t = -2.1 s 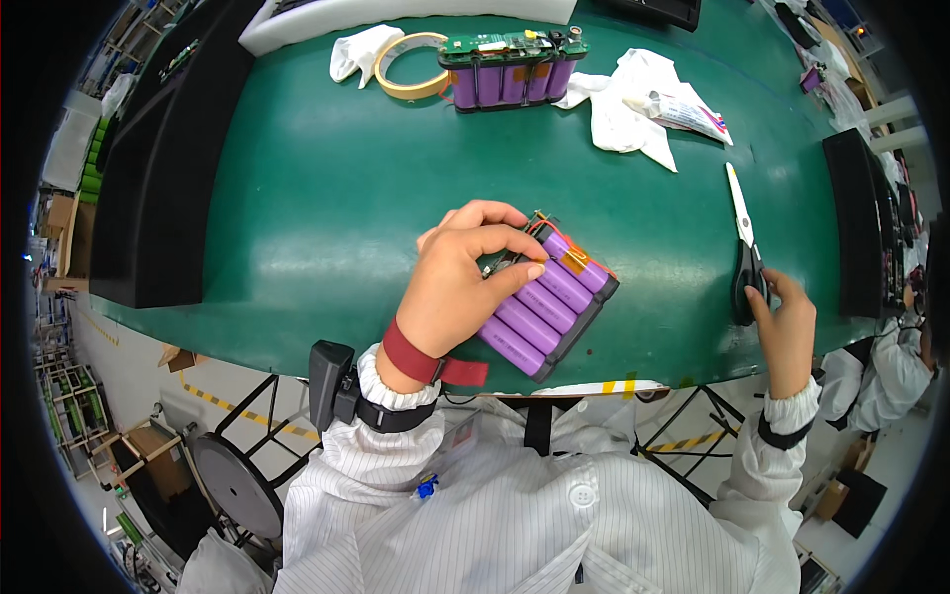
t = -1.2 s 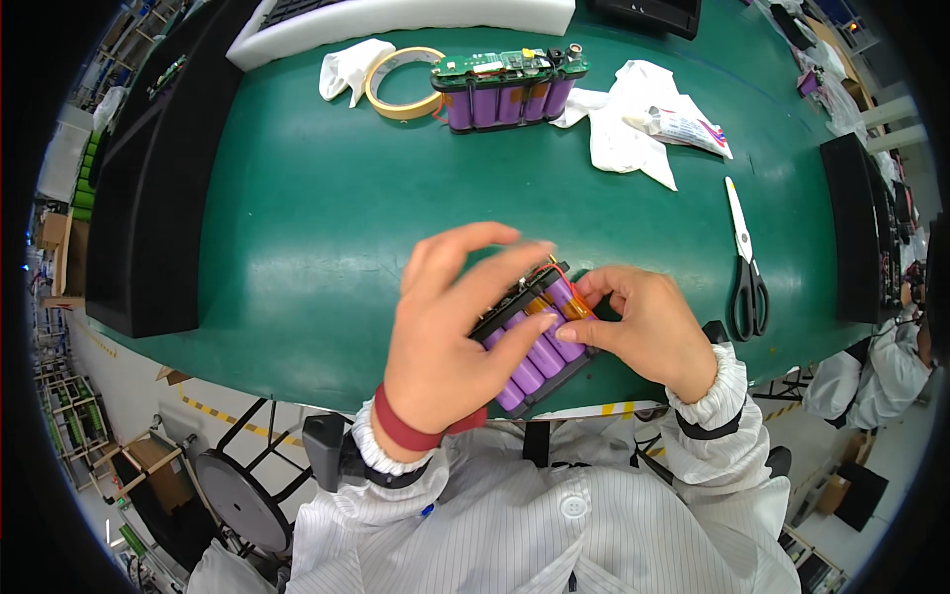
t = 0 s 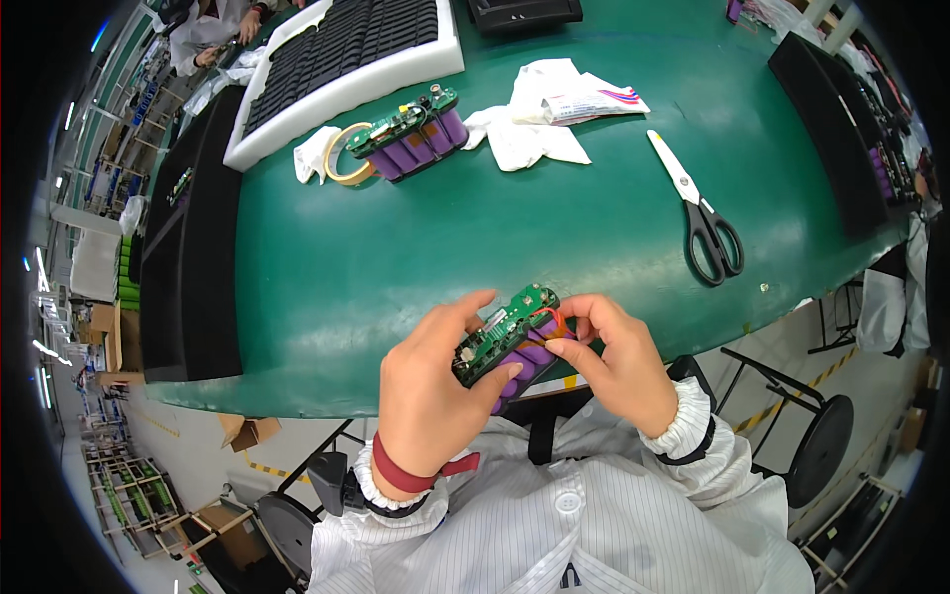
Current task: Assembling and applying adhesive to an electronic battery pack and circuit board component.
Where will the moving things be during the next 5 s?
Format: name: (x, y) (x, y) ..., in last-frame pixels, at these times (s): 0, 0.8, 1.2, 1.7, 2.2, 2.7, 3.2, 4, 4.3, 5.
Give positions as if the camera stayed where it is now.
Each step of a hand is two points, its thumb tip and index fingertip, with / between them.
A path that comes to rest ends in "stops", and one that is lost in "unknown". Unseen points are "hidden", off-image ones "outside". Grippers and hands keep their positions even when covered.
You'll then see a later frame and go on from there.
purple battery pack with green circuit board: (515, 345) (532, 310) (530, 316) (533, 318) (534, 315) (531, 309) (530, 308) (532, 313) (526, 294) (520, 305)
left hand: (510, 371)/(491, 296) (515, 335)/(520, 283) (521, 342)/(523, 292) (537, 326)/(532, 288) (532, 321)/(527, 288) (533, 318)/(521, 286) (530, 319)/(517, 281) (528, 324)/(526, 290) (522, 308)/(511, 275) (520, 285)/(515, 262)
right hand: (550, 345)/(561, 314) (571, 330)/(576, 319) (555, 330)/(566, 319) (554, 333)/(562, 320) (557, 340)/(574, 321) (549, 334)/(568, 323) (540, 343)/(558, 335) (548, 359)/(552, 344) (543, 343)/(549, 328) (553, 308)/(563, 305)

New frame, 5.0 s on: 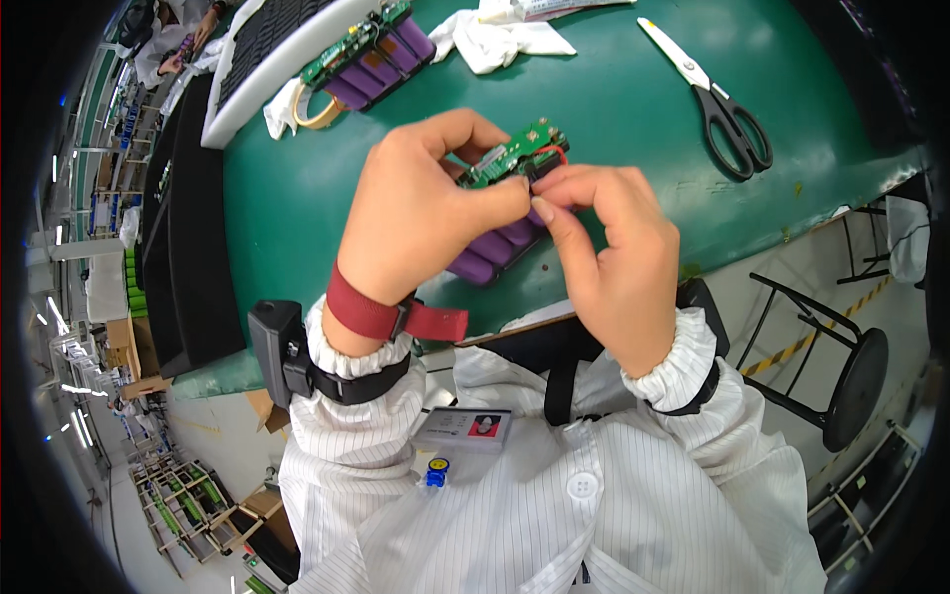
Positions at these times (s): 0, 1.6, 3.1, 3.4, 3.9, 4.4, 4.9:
left hand: (507, 185)/(498, 161) (511, 189)/(502, 159) (503, 168)/(497, 144) (504, 169)/(494, 143) (507, 168)/(500, 140) stops
right hand: (549, 206)/(559, 199) (549, 189)/(566, 184) (550, 186)/(560, 171) (546, 180)/(557, 168) (545, 177)/(556, 165) (547, 170)/(555, 158) (548, 167)/(558, 159)

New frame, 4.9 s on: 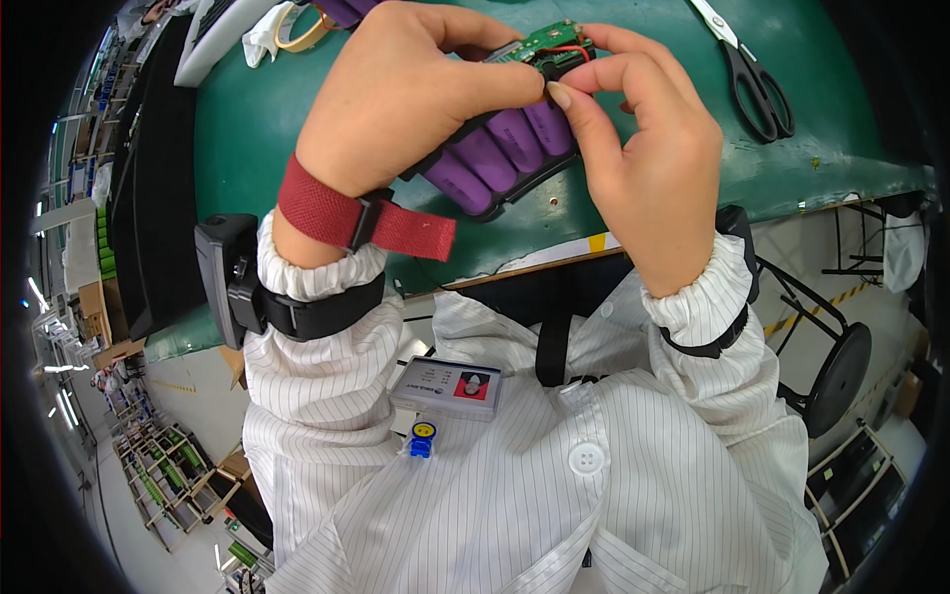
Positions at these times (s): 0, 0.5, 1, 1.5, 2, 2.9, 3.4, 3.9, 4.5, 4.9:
purple battery pack with green circuit board: (497, 129) (499, 137) (498, 143) (508, 144) (505, 143) (486, 134) (499, 160) (504, 155) (505, 156) (497, 157)
left hand: (527, 82)/(516, 58) (515, 95)/(506, 70) (518, 105)/(506, 69) (519, 108)/(505, 75) (509, 104)/(497, 75) (501, 63)/(488, 69) (510, 79)/(491, 98) (517, 92)/(487, 98) stops
right hand: (571, 88)/(585, 79) (566, 95)/(587, 85) (568, 93)/(581, 86) (568, 99)/(595, 93) (556, 98)/(588, 55) (555, 146)/(534, 97) (535, 136)/(554, 118) (553, 134)/(561, 124) (549, 128)/(554, 117) (538, 143)/(541, 126)

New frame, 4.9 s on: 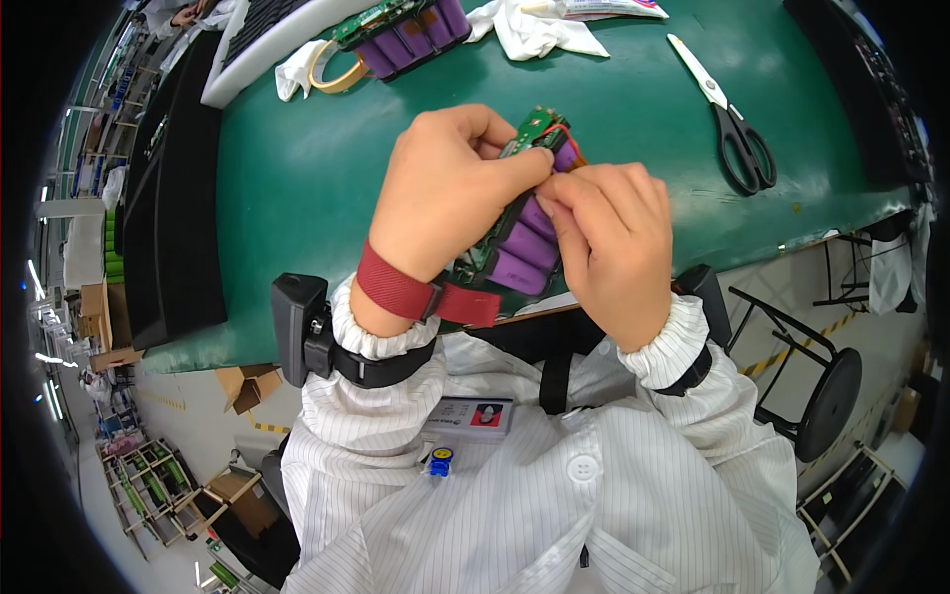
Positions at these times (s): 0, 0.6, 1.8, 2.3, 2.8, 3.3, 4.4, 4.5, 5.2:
purple battery pack with green circuit board: (520, 215) (531, 216) (520, 212) (524, 220) (539, 224) (519, 195) (502, 196) (502, 196) (506, 204)
left hand: (536, 157)/(511, 161) (537, 164)/(518, 169) (526, 159)/(517, 152) (536, 194)/(538, 164) (535, 204)/(536, 169) (497, 226)/(469, 168) (503, 237)/(480, 184) (502, 237)/(480, 183) (501, 240)/(480, 193)
right hand: (554, 205)/(558, 191) (557, 178)/(557, 119) (577, 228)/(562, 155) (588, 233)/(573, 188) (590, 239)/(574, 191) (572, 208)/(559, 182) (544, 194)/(538, 169) stops

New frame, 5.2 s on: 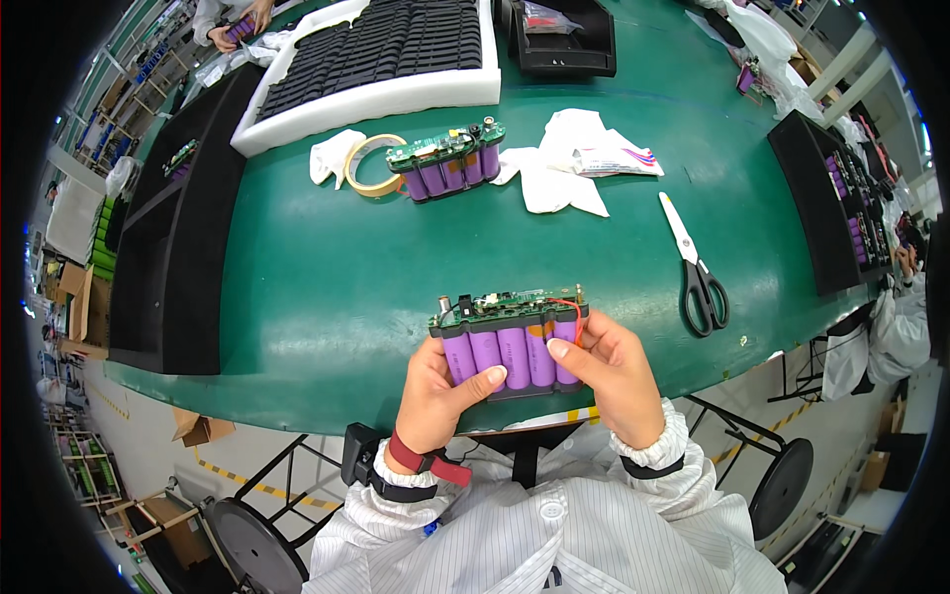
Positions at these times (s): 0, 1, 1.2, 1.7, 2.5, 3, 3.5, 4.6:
purple battery pack with green circuit board: (511, 343) (518, 364) (516, 366) (502, 358) (497, 357) (498, 352) (499, 347) (501, 344)
left hand: (502, 370)/(488, 326) (513, 390)/(497, 346) (510, 391)/(492, 348) (499, 384)/(479, 342) (488, 378)/(474, 338) (496, 382)/(479, 338) (496, 380)/(479, 332) (499, 380)/(475, 339)
right hand: (549, 341)/(541, 324) (551, 349)/(545, 315) (548, 348)/(542, 316) (534, 347)/(527, 306) (558, 344)/(526, 305) (544, 356)/(528, 312) (538, 343)/(528, 302) (530, 348)/(538, 304)

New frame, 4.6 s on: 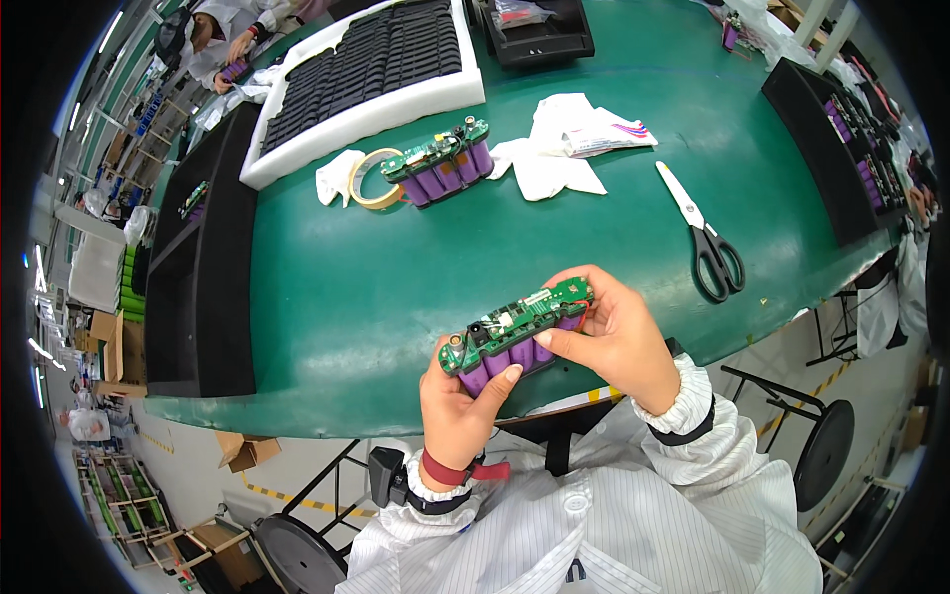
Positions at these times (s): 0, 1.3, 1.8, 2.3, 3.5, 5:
purple battery pack with green circuit board: (517, 334) (518, 293) (533, 332) stops
white adhesive tube: (607, 138) (607, 138) (607, 138) (607, 138) (618, 154) (659, 158)
left hand: (514, 368)/(488, 331) (562, 367)/(499, 307) (515, 342)/(461, 262) (536, 341)/(516, 318) (525, 220)/(522, 185) (532, 215)/(527, 174)
right hand: (538, 333)/(543, 290) (521, 370)/(530, 302) (581, 345)/(555, 309) (581, 330)/(561, 300) (632, 173)/(618, 145) (681, 196)/(673, 145)

